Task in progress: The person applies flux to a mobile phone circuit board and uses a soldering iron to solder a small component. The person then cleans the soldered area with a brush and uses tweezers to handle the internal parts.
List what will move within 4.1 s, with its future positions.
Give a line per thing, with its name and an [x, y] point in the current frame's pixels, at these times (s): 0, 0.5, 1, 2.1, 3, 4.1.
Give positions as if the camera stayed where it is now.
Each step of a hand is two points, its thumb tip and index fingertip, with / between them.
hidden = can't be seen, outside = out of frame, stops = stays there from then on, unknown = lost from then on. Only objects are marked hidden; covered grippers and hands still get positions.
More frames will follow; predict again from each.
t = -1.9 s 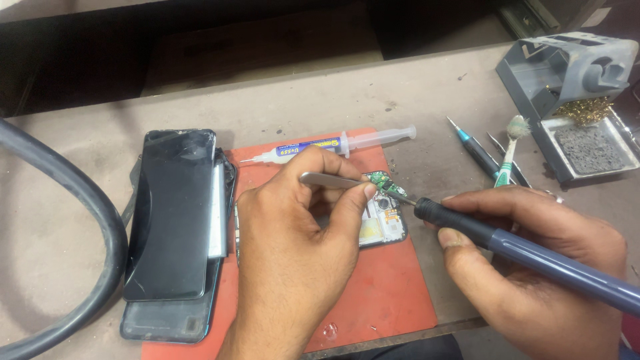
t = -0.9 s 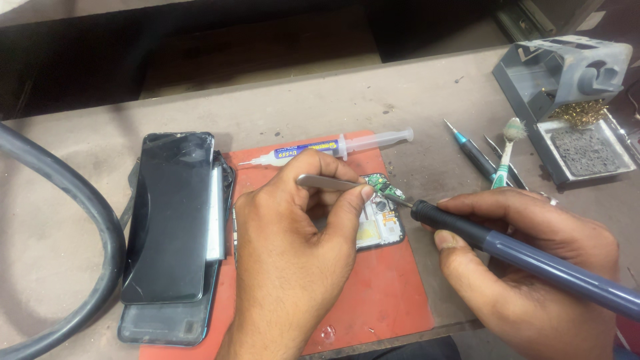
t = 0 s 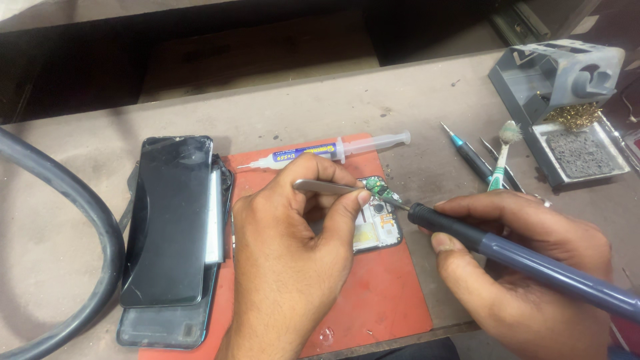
blue soldering iron: [510, 253] [512, 254] [514, 257] [515, 254] [515, 252] [522, 246]
curved metal tweezers: [334, 189] [334, 190] [333, 189] [324, 191] [308, 196] [297, 190]
small green circuit board: [381, 191] [381, 191] [381, 192] [379, 192] [383, 200] [385, 206]
left hand: [357, 192]/[357, 190] [358, 193]/[355, 191] [358, 193]/[355, 191] [353, 192]/[348, 196] [338, 198]/[329, 196] [320, 187]/[309, 181]
right hand: [443, 239]/[441, 211] [444, 239]/[445, 209] [446, 242]/[445, 213] [447, 238]/[448, 208] [447, 235]/[446, 209] [455, 228]/[455, 202]

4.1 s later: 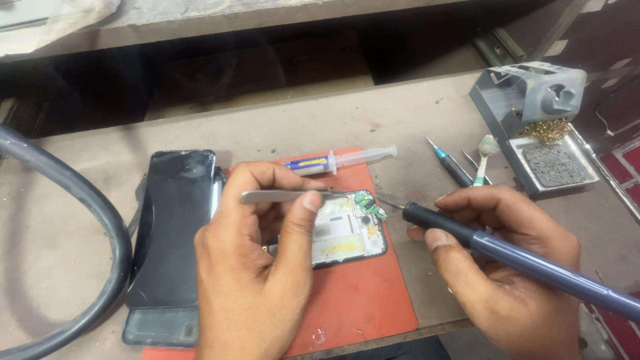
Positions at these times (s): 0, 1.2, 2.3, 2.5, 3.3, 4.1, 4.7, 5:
blue soldering iron: [500, 250] [523, 233] [524, 235] [522, 235] [521, 235] [507, 228] stops
curved metal tweezers: [292, 196] [325, 188] [362, 245] [362, 243] [367, 252] [242, 280] [227, 222] [233, 224]
small green circuit board: [369, 206] [369, 206] [369, 206] [369, 206] [378, 217] [255, 223] [237, 196] [243, 193]
left hand: [312, 193]/[303, 188] [360, 192]/[360, 180] [350, 263]/[353, 260] [350, 259]/[350, 257] [356, 290]/[354, 276] [235, 316]/[235, 302] [222, 247]/[218, 243] [221, 247]/[226, 239]
right hand: [439, 234]/[440, 210] [466, 212]/[469, 188] stops

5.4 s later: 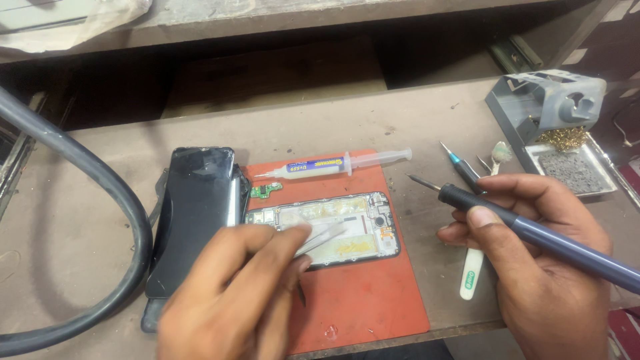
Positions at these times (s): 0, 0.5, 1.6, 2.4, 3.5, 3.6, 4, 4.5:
blue soldering iron: [526, 229] [523, 232] [525, 237] [526, 237] [526, 236] [525, 235] [533, 236] [585, 219]
curved metal tweezers: [312, 242] [342, 201] [348, 204] [355, 203] [323, 211] [327, 212] [329, 215] [331, 191]
left hand: [289, 264]/[300, 234] [313, 231]/[340, 173] [354, 210]/[354, 191] [353, 213]/[350, 205] [357, 261]/[315, 181] [359, 255]/[317, 184] [358, 256]/[322, 190] [324, 202]/[334, 180]
right hand: [482, 212]/[482, 186] [473, 218]/[469, 200] [466, 222]/[464, 205] [467, 222]/[465, 204] [467, 220]/[467, 197] [467, 220]/[467, 197] [484, 217]/[471, 195] [557, 196]/[509, 204]

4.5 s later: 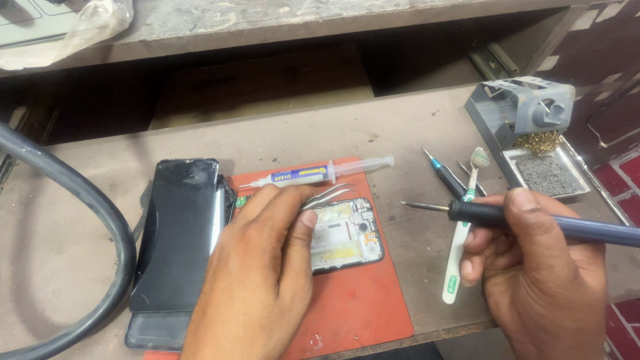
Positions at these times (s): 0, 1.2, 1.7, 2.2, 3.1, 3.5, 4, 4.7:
blue soldering iron: [555, 224] [554, 238] outside outside [637, 222] outside [625, 204] outside
curved metal tweezers: [313, 202] [373, 192] [428, 203] [434, 221] [520, 85] [525, 116] [528, 115] [524, 110]
left hand: [306, 214]/[316, 191] [371, 203]/[370, 192] [408, 221]/[415, 208] [406, 229]/[416, 221] [495, 128]/[524, 92] [510, 124]/[515, 115] [508, 123]/[514, 114] [500, 125]/[508, 109]
right hand: [529, 203]/[486, 211] [494, 219]/[483, 197] [585, 186]/[597, 172] [561, 176]/[579, 158] [554, 172]/[569, 152] [559, 162]/[566, 142] [550, 161]/[555, 154] [555, 159]/[559, 145]

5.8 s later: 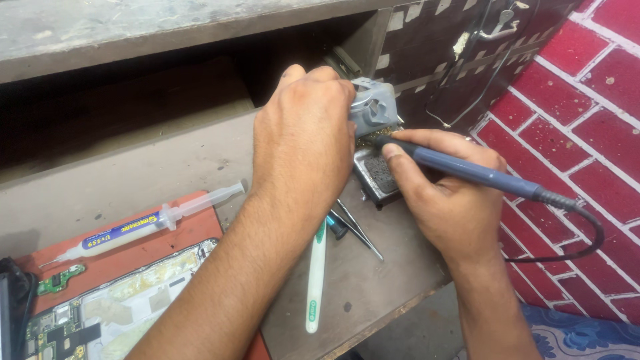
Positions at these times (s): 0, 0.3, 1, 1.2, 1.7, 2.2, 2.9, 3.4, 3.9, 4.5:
blue soldering iron: [460, 168] [463, 164] [461, 171] [468, 175] [458, 172] [454, 172] [453, 175] [460, 172] [469, 171] [533, 205]
curved metal tweezers: [358, 106] [359, 107] [357, 108] [357, 106] [357, 106] [355, 107] [357, 107] [357, 107] [358, 106] [311, 87]
left hand: [342, 127]/[347, 108] [344, 130]/[348, 107] [344, 129]/[347, 105] [346, 129]/[349, 105] [346, 129]/[348, 105] [345, 128]/[348, 108] [344, 129]/[349, 107] [340, 129]/[346, 108] [344, 129]/[349, 108] [298, 115]/[311, 80]
right hand: [391, 149]/[396, 131] [392, 148]/[394, 134] [391, 152]/[389, 140] [399, 150]/[398, 135] [390, 152]/[393, 141] [394, 148]/[396, 135] [393, 150]/[395, 141] [396, 149]/[397, 136] [399, 150]/[399, 146] [518, 189]/[478, 192]

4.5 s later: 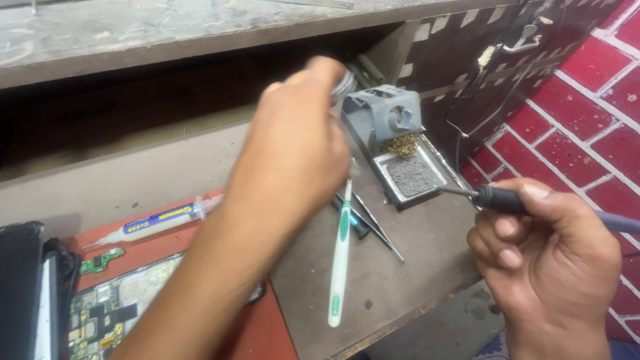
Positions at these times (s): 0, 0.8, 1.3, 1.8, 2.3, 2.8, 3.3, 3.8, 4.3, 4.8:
blue soldering iron: [560, 210] [404, 260] [380, 241] [387, 260] [380, 270] [377, 265] stops
curved metal tweezers: [341, 86] [212, 211] [221, 239] [237, 261] [236, 263] [233, 266] stops
left hand: [327, 113]/[342, 80] [212, 227]/[219, 180] [218, 251]/[232, 214] [225, 270]/[233, 251] [218, 274]/[232, 258] [216, 275]/[223, 265] [217, 274]/[224, 268] stops
right hand: [544, 194]/[503, 195] [343, 256]/[334, 233] [312, 239]/[313, 211] [327, 265]/[322, 245] [332, 279]/[315, 260] [325, 275]/[315, 253] [328, 275]/[318, 254] [321, 271]/[315, 250] stops

